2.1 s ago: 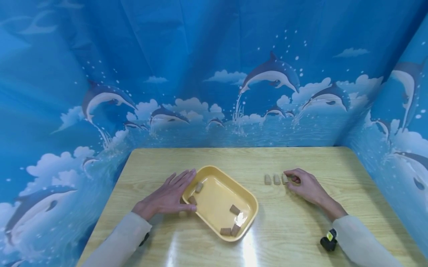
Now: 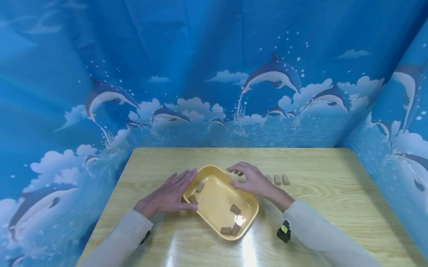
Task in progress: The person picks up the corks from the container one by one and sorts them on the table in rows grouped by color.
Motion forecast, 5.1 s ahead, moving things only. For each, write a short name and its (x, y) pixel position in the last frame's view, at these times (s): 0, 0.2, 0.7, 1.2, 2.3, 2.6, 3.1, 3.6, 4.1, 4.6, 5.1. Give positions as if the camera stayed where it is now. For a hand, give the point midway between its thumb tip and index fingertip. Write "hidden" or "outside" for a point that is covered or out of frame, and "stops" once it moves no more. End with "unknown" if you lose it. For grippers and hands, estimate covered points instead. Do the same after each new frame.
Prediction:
light tan cork: (200, 187) (200, 187) (200, 187) (200, 187) (202, 189) (202, 190) (205, 186) (209, 187) (209, 189) (214, 186) (228, 182)
right hand: (228, 177) (222, 179) (213, 182) (205, 186) (205, 189) (205, 190) (205, 188) (207, 188) (208, 190) (215, 187) (228, 182)

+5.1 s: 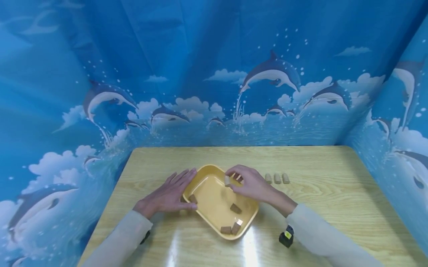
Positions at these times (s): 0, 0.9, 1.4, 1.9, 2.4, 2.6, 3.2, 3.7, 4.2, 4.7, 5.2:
light tan cork: (227, 181) (259, 175) (276, 172) (290, 172) (295, 175) (294, 177) stops
right hand: (227, 181) (258, 175) (276, 173) (290, 171) (294, 173) stops

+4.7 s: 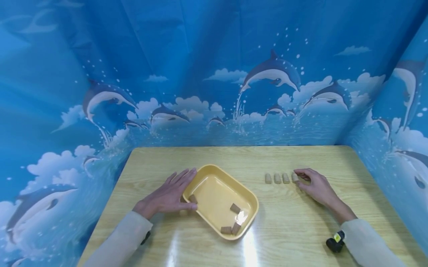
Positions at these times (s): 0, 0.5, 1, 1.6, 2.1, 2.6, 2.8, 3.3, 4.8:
right hand: (294, 176) (294, 176) (295, 171) (271, 174) (245, 189) (232, 203) (230, 205) (232, 209) (229, 208)

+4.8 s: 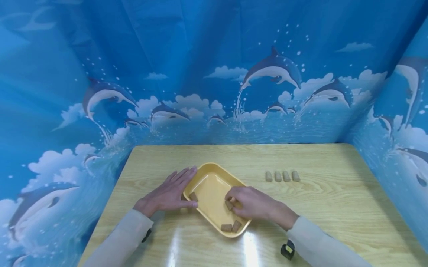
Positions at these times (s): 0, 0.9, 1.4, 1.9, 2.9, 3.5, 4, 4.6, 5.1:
dark brown cork: (229, 205) (251, 189) (265, 187) (270, 189) stops
right hand: (229, 206) (251, 191) (265, 188) (270, 189) (270, 192) (270, 192) (270, 192) (268, 186) (249, 188)

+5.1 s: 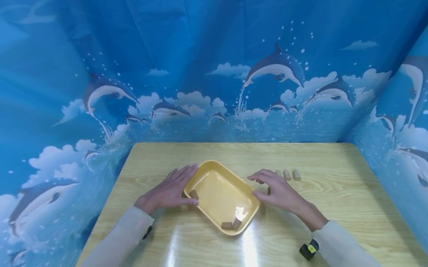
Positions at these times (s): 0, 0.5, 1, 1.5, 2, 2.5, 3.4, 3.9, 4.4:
dark brown cork: (227, 225) (227, 225) (227, 225) (227, 225) (226, 224) (225, 223) (227, 207) (236, 199) (248, 191)
right hand: (250, 187) (231, 203) (225, 213) (220, 221) (223, 225) (223, 225) (226, 209) (233, 201) (246, 192)

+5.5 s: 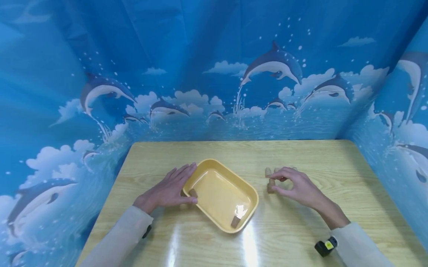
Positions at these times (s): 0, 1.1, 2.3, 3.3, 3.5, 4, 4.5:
dark brown cork: (272, 182) (279, 187) stops
right hand: (270, 183) (278, 187) (279, 187) (280, 187) (280, 188) (280, 188) (278, 183)

